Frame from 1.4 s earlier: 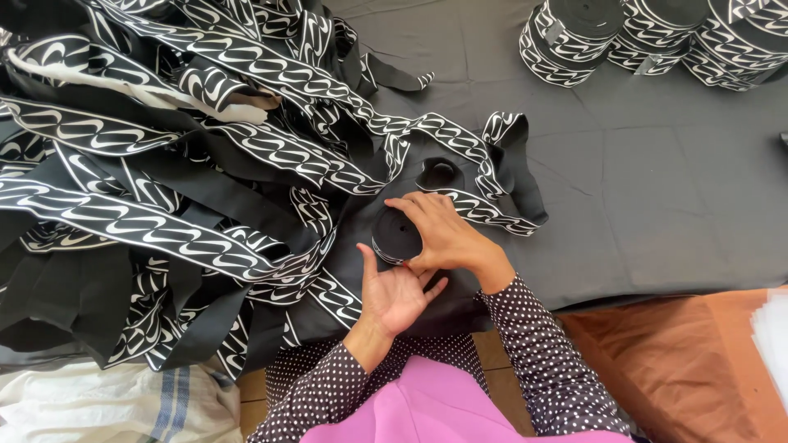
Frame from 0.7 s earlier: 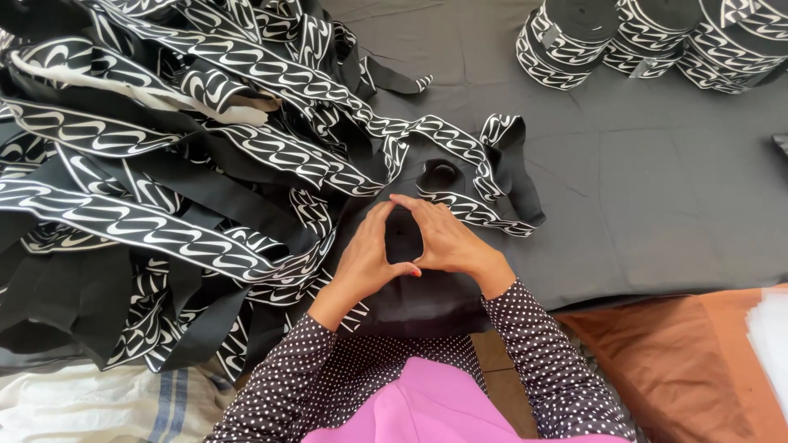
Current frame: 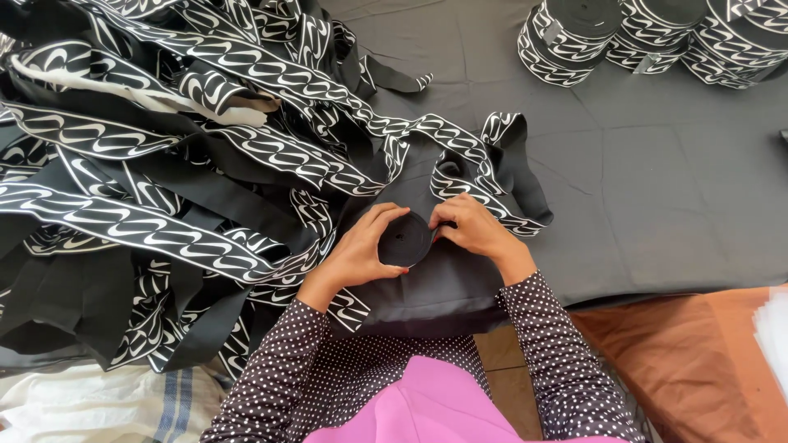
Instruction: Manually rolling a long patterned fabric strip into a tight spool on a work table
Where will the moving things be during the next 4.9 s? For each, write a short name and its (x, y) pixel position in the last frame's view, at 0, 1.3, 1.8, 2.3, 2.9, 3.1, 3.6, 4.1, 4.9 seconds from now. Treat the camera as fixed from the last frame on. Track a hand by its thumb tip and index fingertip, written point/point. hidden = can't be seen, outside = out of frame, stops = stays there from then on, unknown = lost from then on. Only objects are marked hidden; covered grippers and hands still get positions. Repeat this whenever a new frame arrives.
left hand: (403, 273)/(408, 209) (392, 262)/(367, 186) (421, 264)/(386, 189) (402, 265)/(387, 181) (420, 257)/(384, 189) (411, 263)/(392, 190) (402, 264)/(390, 184) (441, 262)/(404, 194) (418, 247)/(412, 203)
right hand: (437, 232)/(437, 228) (439, 245)/(419, 210) (422, 265)/(412, 193) (421, 270)/(407, 199) (423, 257)/(414, 198) (429, 250)/(419, 201) (426, 254)/(409, 199) (429, 249)/(411, 201) (519, 182)/(532, 151)

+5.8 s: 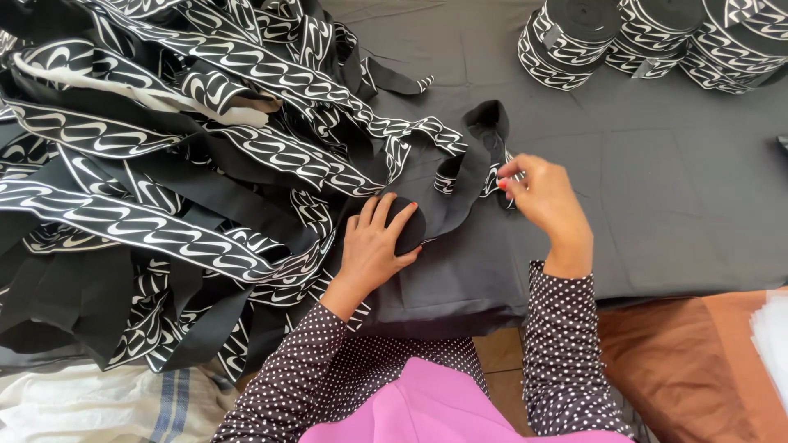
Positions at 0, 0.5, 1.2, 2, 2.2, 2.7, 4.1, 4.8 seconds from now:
left hand: (416, 249)/(413, 205) (416, 249)/(413, 205) (416, 249)/(414, 205) (416, 250)/(414, 206) (414, 251)/(415, 206) (413, 252)/(415, 207) (449, 263)/(419, 201) (440, 258)/(396, 194)
right hand: (506, 186)/(502, 179) (477, 195)/(485, 167) (513, 161)/(525, 171) (491, 181)/(475, 161) (468, 189)/(478, 146) (436, 241)/(439, 236) (439, 221)/(424, 217) (434, 225)/(444, 224)

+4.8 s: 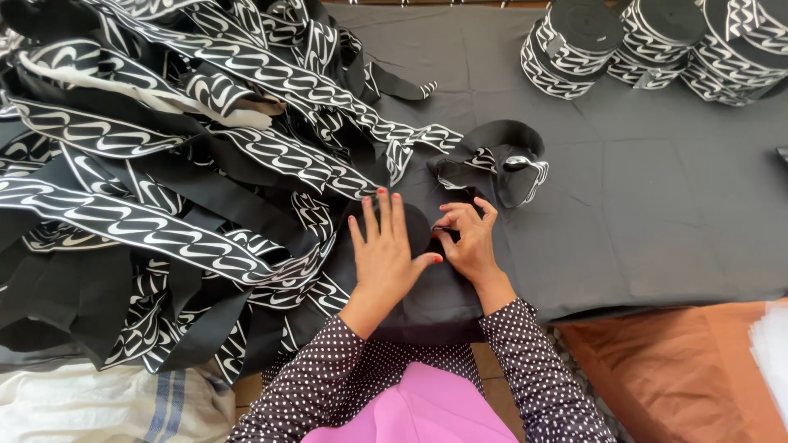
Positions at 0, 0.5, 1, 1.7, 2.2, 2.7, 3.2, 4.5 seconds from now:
left hand: (440, 262)/(396, 197) (419, 263)/(410, 190) (424, 268)/(394, 192) (408, 264)/(389, 186) (404, 263)/(390, 197) (414, 273)/(390, 192) (404, 260)/(391, 194) (402, 257)/(382, 195)
right hand: (434, 229)/(444, 229) (434, 227)/(426, 218) (432, 228)/(422, 224) (425, 241)/(430, 224) (422, 245)/(429, 221) (415, 249)/(430, 226) (424, 241)/(429, 226) (433, 229)/(427, 219)

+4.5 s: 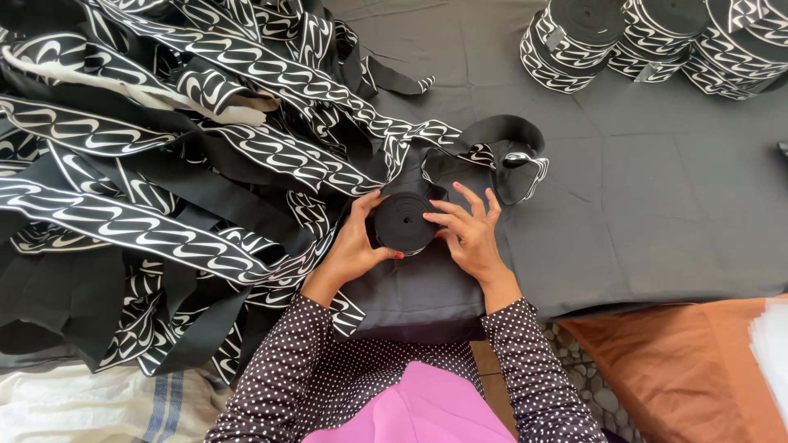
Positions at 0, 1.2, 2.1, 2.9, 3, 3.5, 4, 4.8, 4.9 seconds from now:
left hand: (401, 257)/(380, 193) (408, 268)/(390, 193) (399, 261)/(378, 186) (410, 271)/(387, 192) (409, 271)/(389, 195) (407, 264)/(400, 200) (410, 263)/(407, 208) (405, 256)/(404, 205) (404, 259)/(400, 200)
right hand: (433, 228)/(426, 217) (409, 268)/(424, 206) (429, 238)/(424, 216) (418, 254)/(424, 207) (418, 254)/(424, 209) (414, 258)/(431, 216) (413, 258)/(433, 218) (423, 245)/(427, 215) (422, 246)/(425, 215)

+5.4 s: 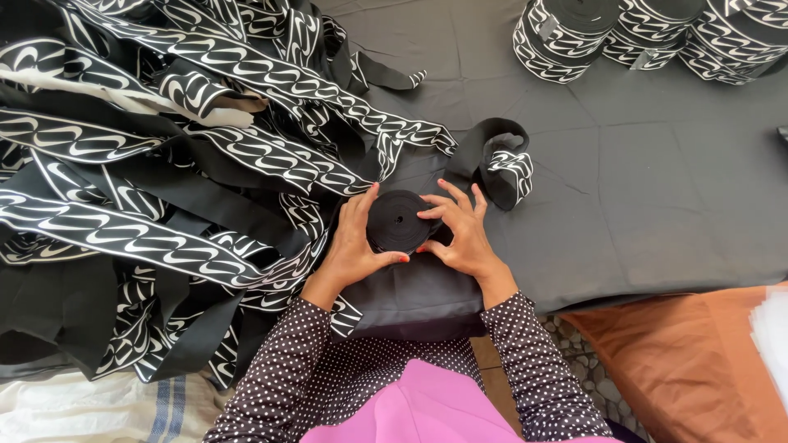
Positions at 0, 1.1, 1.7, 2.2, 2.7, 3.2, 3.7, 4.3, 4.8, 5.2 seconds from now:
left hand: (409, 260)/(377, 183) (416, 254)/(416, 201) (403, 271)/(430, 200) (434, 262)/(389, 197) (408, 266)/(413, 194) (428, 249)/(406, 192) (399, 268)/(427, 195) (427, 240)/(412, 192) (419, 259)/(430, 189) (432, 244)/(417, 193)
right hand: (412, 250)/(420, 217) (432, 224)/(437, 223) (426, 229)/(431, 212) (426, 231)/(417, 216) (425, 234)/(418, 212) (428, 228)/(420, 212) stops

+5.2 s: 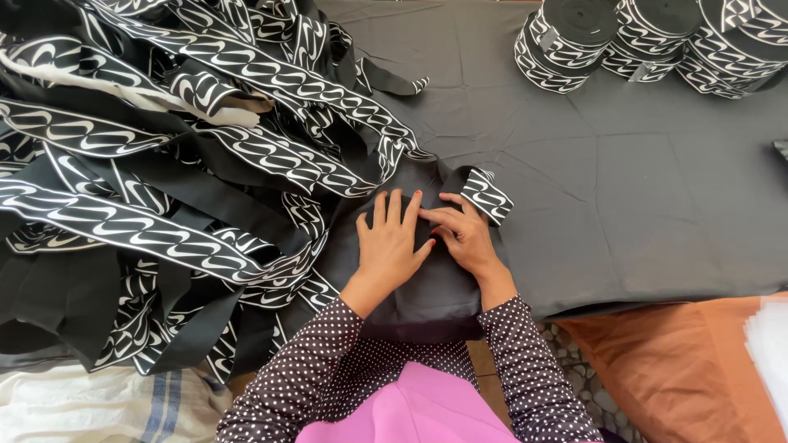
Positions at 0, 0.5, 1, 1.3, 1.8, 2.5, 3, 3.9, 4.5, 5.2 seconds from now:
black and white patterned fabric strip roll: (398, 226) (397, 226) (395, 222) (391, 221) (388, 213) (412, 234) (413, 243) (412, 229) (412, 227) (409, 222)
left hand: (431, 245)/(417, 195) (411, 261)/(428, 194) (422, 254)/(432, 199) (419, 239)/(427, 192) (414, 233)/(432, 204) (417, 263)/(464, 279) (431, 278)/(463, 299) (421, 266)/(419, 186) (420, 261)/(421, 185) (425, 249)/(403, 185)
right hand: (432, 226)/(421, 214) (431, 230)/(427, 207) (519, 221)/(547, 184) (524, 220)/(553, 190) (546, 210)/(524, 204) (442, 187)/(402, 192) (429, 237)/(389, 214) (431, 294)/(421, 200) (454, 273)/(460, 254) (437, 252)/(439, 249)

